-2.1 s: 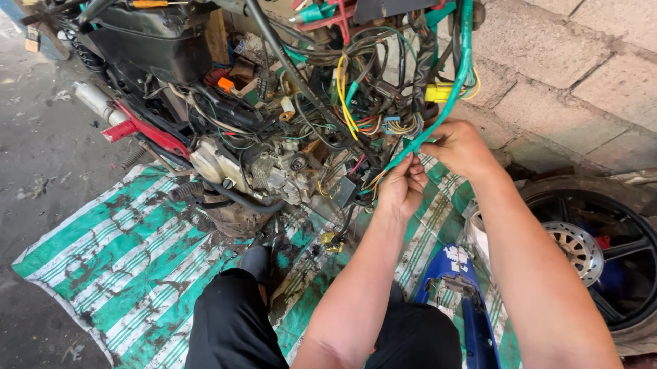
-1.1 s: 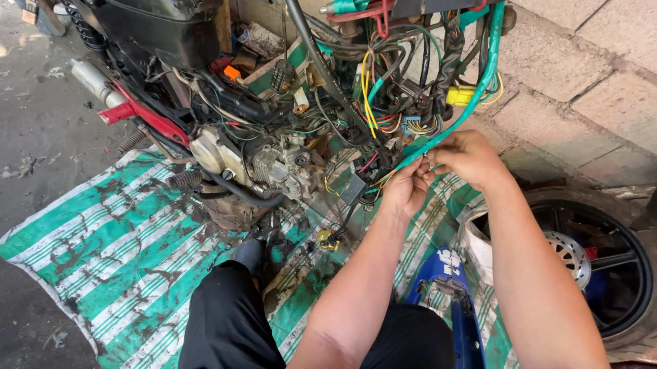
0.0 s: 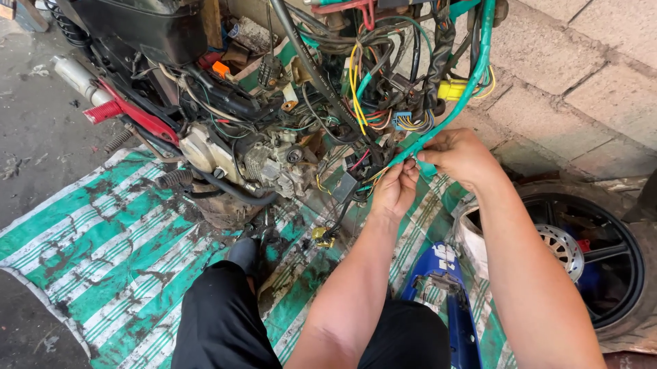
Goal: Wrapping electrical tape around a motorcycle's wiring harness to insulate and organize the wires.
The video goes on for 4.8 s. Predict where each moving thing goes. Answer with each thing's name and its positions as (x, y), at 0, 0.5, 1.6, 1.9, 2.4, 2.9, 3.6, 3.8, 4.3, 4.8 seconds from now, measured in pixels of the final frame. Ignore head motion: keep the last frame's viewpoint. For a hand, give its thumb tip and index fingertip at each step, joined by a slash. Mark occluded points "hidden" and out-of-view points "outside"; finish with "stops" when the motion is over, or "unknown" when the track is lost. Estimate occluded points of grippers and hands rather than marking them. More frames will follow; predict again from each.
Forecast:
right hand: (422, 154)/(424, 146) (422, 154)/(426, 148) (414, 146)/(407, 137) (412, 150)/(410, 139) (417, 149)/(414, 151) (415, 153)/(410, 155) (419, 153)/(414, 150) (414, 148)/(413, 142) (411, 157)/(407, 152) (403, 145)/(404, 154)

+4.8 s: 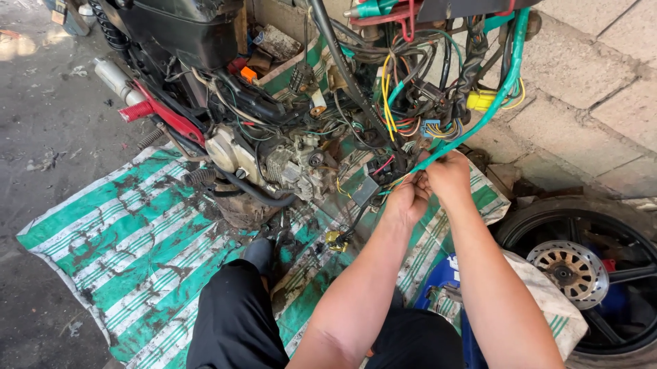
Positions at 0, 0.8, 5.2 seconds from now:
long green-taped wiring harness: (499, 99) (495, 99) (488, 114)
left hand: (418, 165)/(419, 168) (417, 162)/(418, 166) (362, 216)/(349, 190)

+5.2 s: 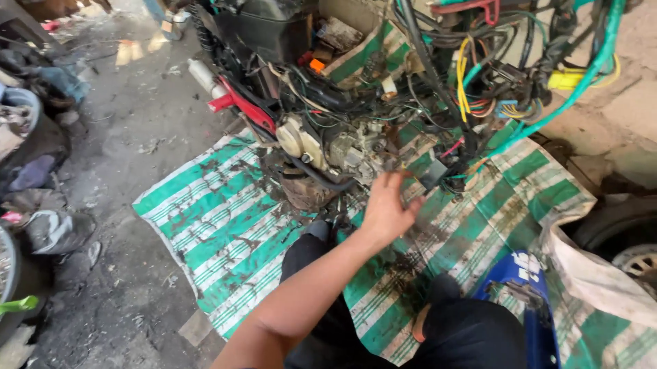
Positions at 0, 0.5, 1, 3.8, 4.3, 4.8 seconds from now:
pair of yellow wires: (461, 82) (461, 82) (461, 82) (461, 82) (461, 82) (486, 61)
left hand: (420, 200)/(408, 174) (450, 199)/(434, 167) (426, 192)/(426, 168) (395, 164)/(402, 149) (357, 253)/(354, 246) (354, 251)/(351, 250)

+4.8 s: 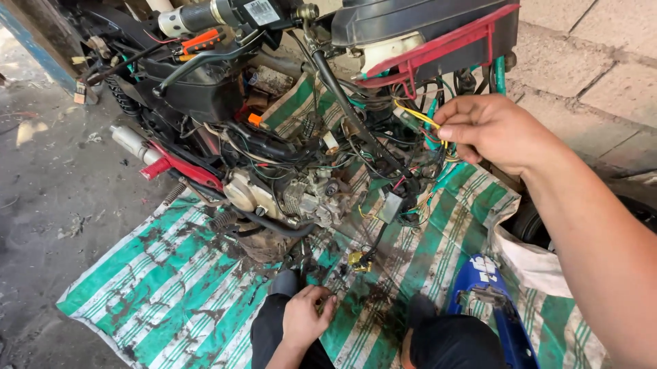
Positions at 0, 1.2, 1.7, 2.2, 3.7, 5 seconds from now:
pair of yellow wires: (421, 117) (422, 111) (419, 112) (416, 122) (407, 133) (396, 134)
short green-taped wire bundle: (432, 110) (432, 110) (432, 110) (432, 110) (425, 127) (429, 128)
left hand: (332, 300)/(329, 299) (381, 149)/(367, 125) (390, 156)/(370, 113) (402, 170)/(386, 121) (405, 164)/(403, 145) (396, 156)/(382, 152)
right hand: (443, 133)/(436, 127) (447, 126)/(437, 122) (448, 126)/(436, 119) (441, 142)/(435, 119) (426, 113)/(437, 93) (414, 158)/(412, 145)

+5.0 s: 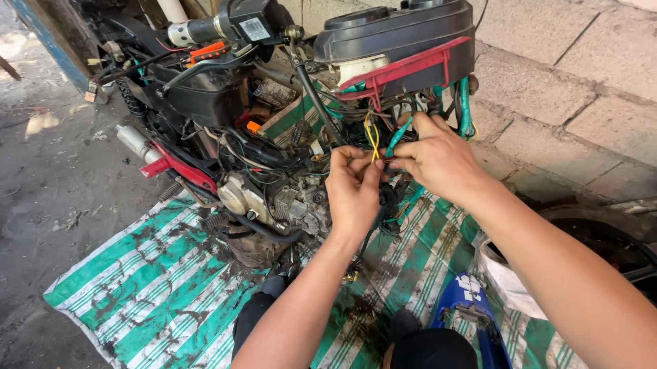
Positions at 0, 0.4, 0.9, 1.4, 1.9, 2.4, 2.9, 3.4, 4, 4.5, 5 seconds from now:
pair of yellow wires: (374, 141) (373, 141) (363, 127) (367, 133) (376, 144) stops
short green-taped wire bundle: (398, 136) (397, 135) (404, 132) (397, 138) (390, 141) (398, 140) (405, 142) (415, 136) (395, 145) (409, 146) (415, 136)
left hand: (376, 163)/(363, 158) (379, 170)/(368, 160) (355, 155)/(364, 139) (368, 150)/(371, 154) (295, 122)/(292, 112) (339, 109)/(341, 112) (342, 110)/(342, 114) (348, 105)/(347, 115) (349, 160)/(350, 160) (368, 172)/(365, 161) (382, 170)/(389, 158)
right hand: (394, 167)/(393, 155) (401, 173)/(404, 157) (407, 162)/(411, 159) (410, 166)/(411, 153) (406, 124)/(409, 109) (418, 122)/(413, 108) (432, 126)/(420, 112) (436, 119)/(424, 109) (414, 134)/(428, 112) (431, 130)/(433, 113) (435, 114)/(446, 106)

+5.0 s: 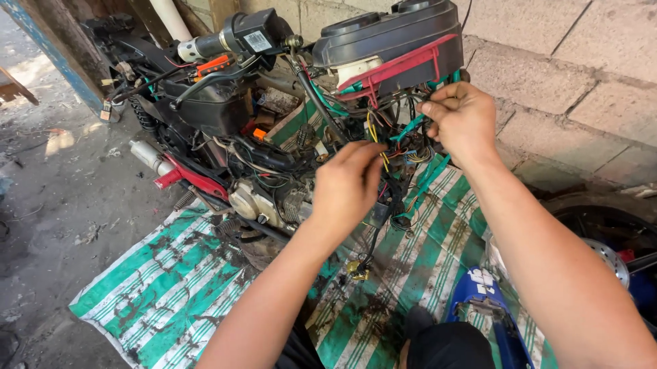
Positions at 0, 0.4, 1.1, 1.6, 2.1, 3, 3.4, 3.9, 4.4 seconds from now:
roll of green electrical tape: hidden hidden hidden hidden hidden hidden outside (491, 365) (444, 361)
short green-taped wire bundle: (409, 128) (402, 131) (393, 136) (378, 125) (382, 119) (383, 130) stops
left hand: (377, 162)/(383, 151) (385, 179)/(381, 167) (387, 190)/(374, 170) (393, 172)/(382, 162) (378, 174)/(374, 157) (380, 199)/(367, 180) (402, 347)/(394, 320) (445, 346)/(455, 322) (421, 337)/(427, 313)
right hand: (428, 107)/(437, 98) (417, 109)/(424, 104) (416, 168)/(393, 143) (382, 125)/(382, 120) (391, 116)/(391, 116) (466, 344)/(472, 302) outside outside/(514, 345) outside

